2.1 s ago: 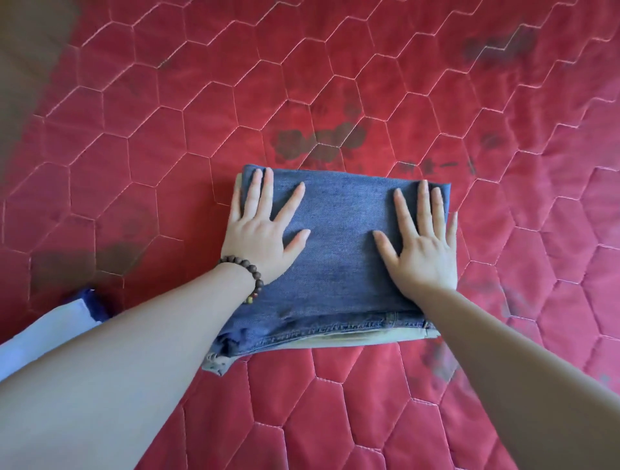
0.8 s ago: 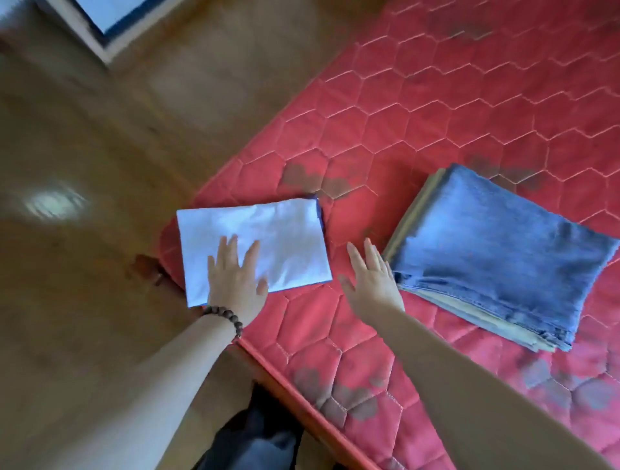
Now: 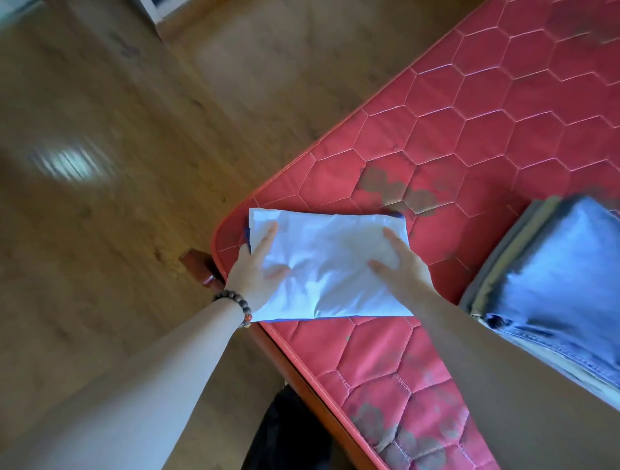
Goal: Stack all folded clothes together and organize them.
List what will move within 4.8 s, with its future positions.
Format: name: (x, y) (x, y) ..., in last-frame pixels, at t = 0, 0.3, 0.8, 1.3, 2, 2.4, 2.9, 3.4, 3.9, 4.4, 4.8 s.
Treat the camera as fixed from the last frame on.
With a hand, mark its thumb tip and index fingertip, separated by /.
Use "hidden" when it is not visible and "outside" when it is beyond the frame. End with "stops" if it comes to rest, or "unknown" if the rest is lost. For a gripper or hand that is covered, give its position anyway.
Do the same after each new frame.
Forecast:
folded white and navy shirts: (327, 265) (373, 263) outside outside outside stops
left hand: (288, 265)/(273, 221) (332, 256)/(322, 208) (603, 268)/outside (567, 269)/(591, 226) (605, 275)/outside (591, 283)/outside (599, 281)/outside (572, 340)/(592, 270) (556, 332)/(587, 270) (581, 295)/(593, 243) (585, 281)/(599, 232)
right hand: (370, 259)/(385, 226) (426, 259)/(439, 226) outside outside (605, 286)/outside outside outside outside outside outside outside

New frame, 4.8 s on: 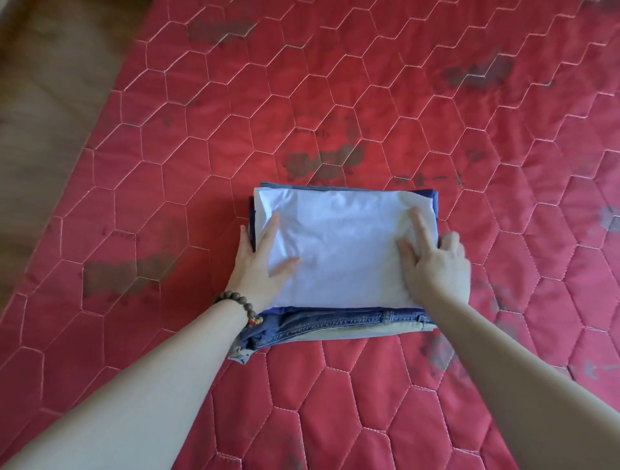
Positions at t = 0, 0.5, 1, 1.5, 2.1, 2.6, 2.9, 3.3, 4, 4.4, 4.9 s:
folded white and navy shirts: (344, 248) (344, 250) (328, 319) (327, 329) hidden hidden hidden hidden hidden outside outside
stack of folded blue jeans and khaki trousers: (335, 321) (339, 323) (329, 398) (326, 414) hidden hidden hidden hidden hidden outside outside
left hand: (298, 256)/(275, 211) (298, 262)/(274, 212) (274, 333)/(249, 280) (269, 343)/(242, 286) unknown
right hand: (404, 240)/(416, 210) (400, 246)/(424, 210) (382, 326)/(410, 276) (375, 358)/(408, 284) unknown

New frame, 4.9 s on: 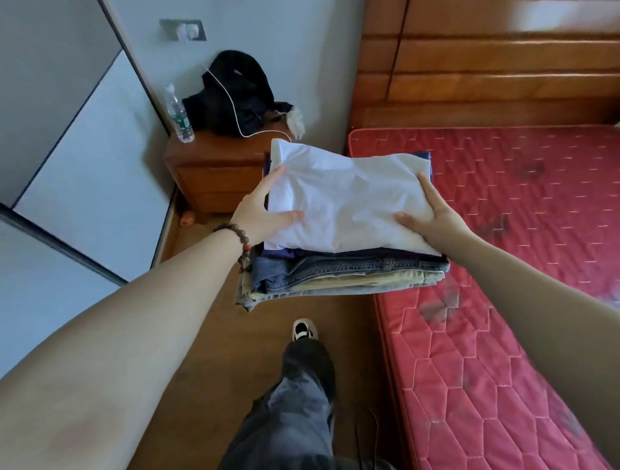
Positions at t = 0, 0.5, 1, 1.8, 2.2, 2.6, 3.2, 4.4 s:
folded white and navy shirts: (350, 200) (361, 90) (390, 68) (400, 113) (395, 128) (390, 125) stops
stack of folded blue jeans and khaki trousers: (345, 269) (354, 134) (385, 100) (401, 135) (396, 150) (391, 146) stops
left hand: (305, 210)/(283, 163) (328, 96)/(315, 68) (367, 68)/(354, 51) (384, 119)/(372, 106) (375, 134)/(369, 121) (372, 130)/(367, 118) (381, 128)/(373, 116) (371, 164)/(372, 138)
right hand: (391, 212)/(416, 170) (393, 96)/(414, 70) (414, 74)/(431, 55) (418, 114)/(425, 101) (412, 124)/(418, 116) (409, 121)/(415, 116) (387, 127)/(389, 119) (401, 154)/(397, 135)

